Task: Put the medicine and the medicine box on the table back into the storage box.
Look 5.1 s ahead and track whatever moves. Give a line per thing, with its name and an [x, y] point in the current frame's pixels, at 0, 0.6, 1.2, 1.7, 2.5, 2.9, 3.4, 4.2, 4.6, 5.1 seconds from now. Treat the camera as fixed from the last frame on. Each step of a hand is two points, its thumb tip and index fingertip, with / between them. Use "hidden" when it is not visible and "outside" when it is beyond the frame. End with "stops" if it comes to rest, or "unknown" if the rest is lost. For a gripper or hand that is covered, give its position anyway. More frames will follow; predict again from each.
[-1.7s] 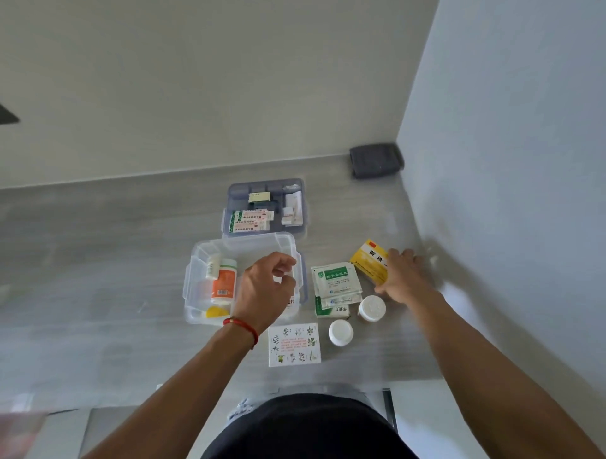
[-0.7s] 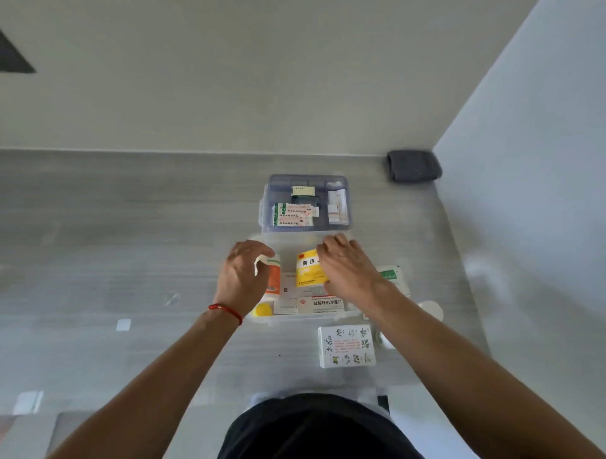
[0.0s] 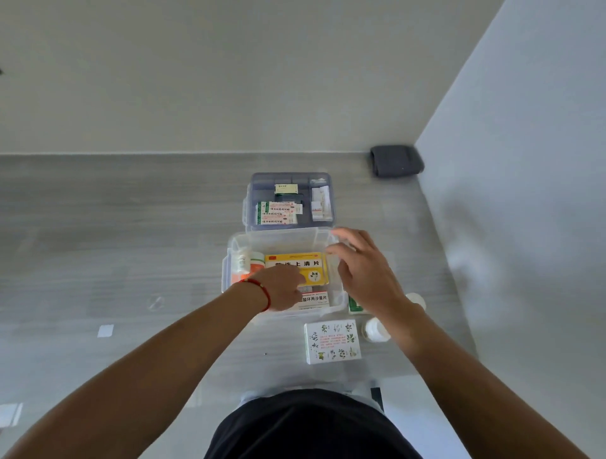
white medicine box with leaf print: [332, 341] [332, 341] [328, 344] [334, 299] [311, 297] stops
stack of green and white sachets: [371, 278] [371, 278] [371, 278] [371, 278] [371, 278] [371, 278] [368, 279] [433, 238] [427, 272] [407, 274]
left hand: [299, 289]/[305, 280] [298, 280]/[314, 281] [296, 294]/[303, 295] [310, 267]/[320, 272] [300, 299]/[308, 289] [301, 273]/[306, 275] [274, 275]/[280, 271] [366, 283]/[375, 273] [361, 293]/[376, 272] [361, 291]/[372, 265]
right hand: [345, 257]/[330, 250] [355, 322]/[353, 319] [351, 350]/[336, 321] [346, 327]/[337, 272] [375, 259]/[364, 246] [386, 270]/[384, 259] [360, 280]/[378, 275] [426, 238]/[425, 235] [417, 271]/[422, 269] [422, 269]/[426, 260]

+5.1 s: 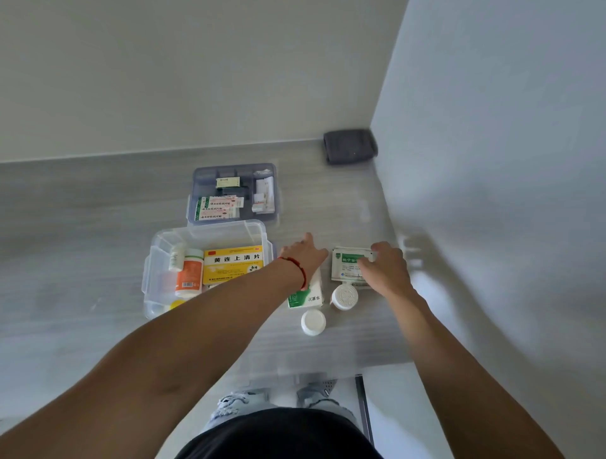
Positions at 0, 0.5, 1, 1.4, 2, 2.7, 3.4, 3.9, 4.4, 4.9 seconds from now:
stack of green and white sachets: [351, 265] [331, 271] [331, 271] [331, 271] [351, 264] [320, 220] [220, 257] [233, 262] [244, 259] [243, 259]
white medicine box with green mountain: [306, 292] [271, 226] [222, 258] [240, 260] [239, 262] stops
left hand: [298, 284]/[313, 258] [260, 213]/[264, 194] [204, 248]/[191, 236] [218, 257]/[216, 263] [210, 265]/[213, 247] [229, 245]/[235, 231] [208, 255]/[200, 239] [220, 262]/[212, 246] [231, 253]/[221, 243] [220, 253]/[220, 241]
right hand: [364, 260]/[373, 249] [303, 218]/[299, 203] [289, 222]/[277, 217] [338, 240]/[329, 238] [346, 266]/[375, 257] [310, 223]/[320, 199] [252, 222]/[260, 209] [321, 249]/[315, 244] [336, 266]/[327, 257] [338, 305]/[339, 280]

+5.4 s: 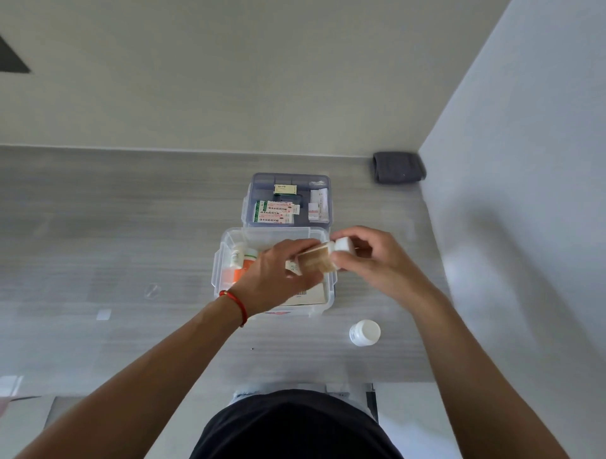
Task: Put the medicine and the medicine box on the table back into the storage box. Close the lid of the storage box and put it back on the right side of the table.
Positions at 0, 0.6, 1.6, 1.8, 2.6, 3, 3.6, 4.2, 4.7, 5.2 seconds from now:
white pill bottle with tan label: [324, 256] [303, 271] [300, 273] [300, 273] [300, 273] [300, 273] [300, 273] [300, 273] [300, 273] hidden
white pill bottle with blue mark: [365, 333] [365, 333] [373, 301] [322, 264] [266, 263] [262, 272] [262, 272] [262, 272] [262, 272] hidden
gray compartment tray: [289, 200] [289, 200] [289, 200] [289, 200] [289, 200] [289, 200] [289, 200] [289, 188] [282, 219] [276, 266]
left hand: [320, 274]/[319, 244] [300, 276]/[300, 254] [247, 255]/[261, 244] [286, 268]/[291, 248] [272, 265]/[253, 265] [230, 233]/[232, 223] [251, 209]/[243, 191] [242, 195]/[246, 199] [224, 227]/[229, 213] [220, 265]/[220, 257]
right hand: [332, 257]/[330, 240] [359, 260]/[354, 256] [375, 308]/[373, 288] [319, 269]/[321, 246] [329, 247]/[322, 243] [336, 239]/[331, 238] [330, 211]/[330, 205] [330, 197]/[328, 187] [337, 215]/[333, 205] [330, 265]/[330, 251]

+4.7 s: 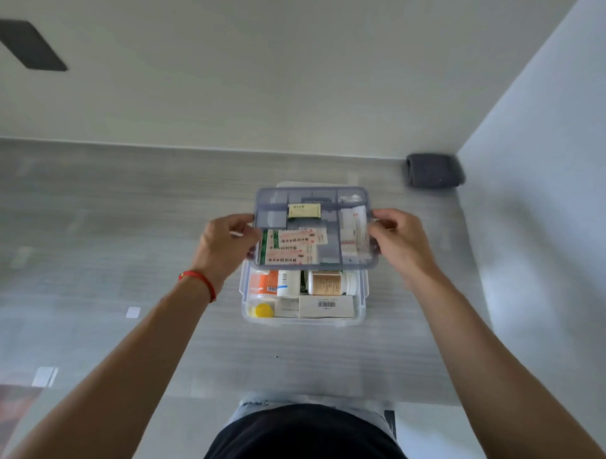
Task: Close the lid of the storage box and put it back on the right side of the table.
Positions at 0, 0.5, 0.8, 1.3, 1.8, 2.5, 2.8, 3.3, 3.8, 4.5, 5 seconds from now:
gray compartment tray: [313, 228] [305, 276] [304, 279] [304, 280] [304, 280] [304, 280] [304, 280] [304, 280] [304, 280] [303, 278] [362, 279]
clear lid with dark handle: [308, 185] [308, 185] [308, 185] [308, 185] [308, 185] [315, 153] [308, 197] [308, 274] [307, 276] [306, 279] [376, 280]
clear plastic storage box: [304, 289] [304, 289] [304, 289] [304, 289] [304, 289] [304, 289] [304, 289] [304, 289] [304, 289] [304, 283] [359, 285]
left hand: [253, 234]/[260, 220] [248, 273]/[249, 264] [251, 270]/[246, 260] [250, 238]/[249, 241] [272, 190]/[274, 205] [267, 169]/[265, 169] [248, 210]/[245, 212] [245, 269]/[239, 272] [252, 273]/[243, 277] [249, 269]/[246, 271] [325, 250]/[329, 250]
right hand: [371, 225]/[367, 214] [362, 277]/[361, 263] [358, 271]/[365, 256] [363, 251]/[365, 252] [361, 213]/[357, 221] [368, 186]/[360, 183] [372, 221]/[368, 213] [361, 274]/[369, 261] [358, 281]/[369, 266] [366, 286]/[364, 285] [409, 304]/[407, 305]

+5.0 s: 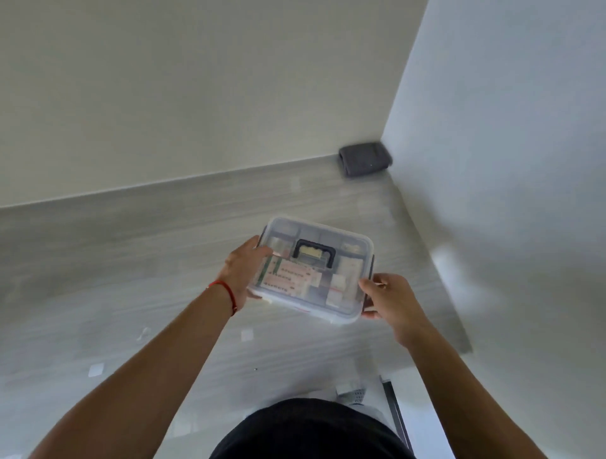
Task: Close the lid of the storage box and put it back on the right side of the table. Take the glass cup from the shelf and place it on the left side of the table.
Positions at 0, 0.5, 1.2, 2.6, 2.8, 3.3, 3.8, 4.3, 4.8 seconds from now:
gray compartment tray: [312, 271] [412, 257] [438, 250] hidden hidden hidden hidden hidden hidden
clear lid with dark handle: [313, 266] [418, 253] [443, 250] hidden hidden hidden hidden hidden hidden
clear plastic storage box: [311, 276] [412, 262] [440, 257] hidden hidden hidden hidden hidden hidden
left hand: [271, 253]/[276, 252] [374, 254]/[377, 246] [357, 262]/[360, 241] unknown
right hand: [361, 282]/[361, 284] [428, 301]/[418, 307] [416, 276]/[412, 258] unknown

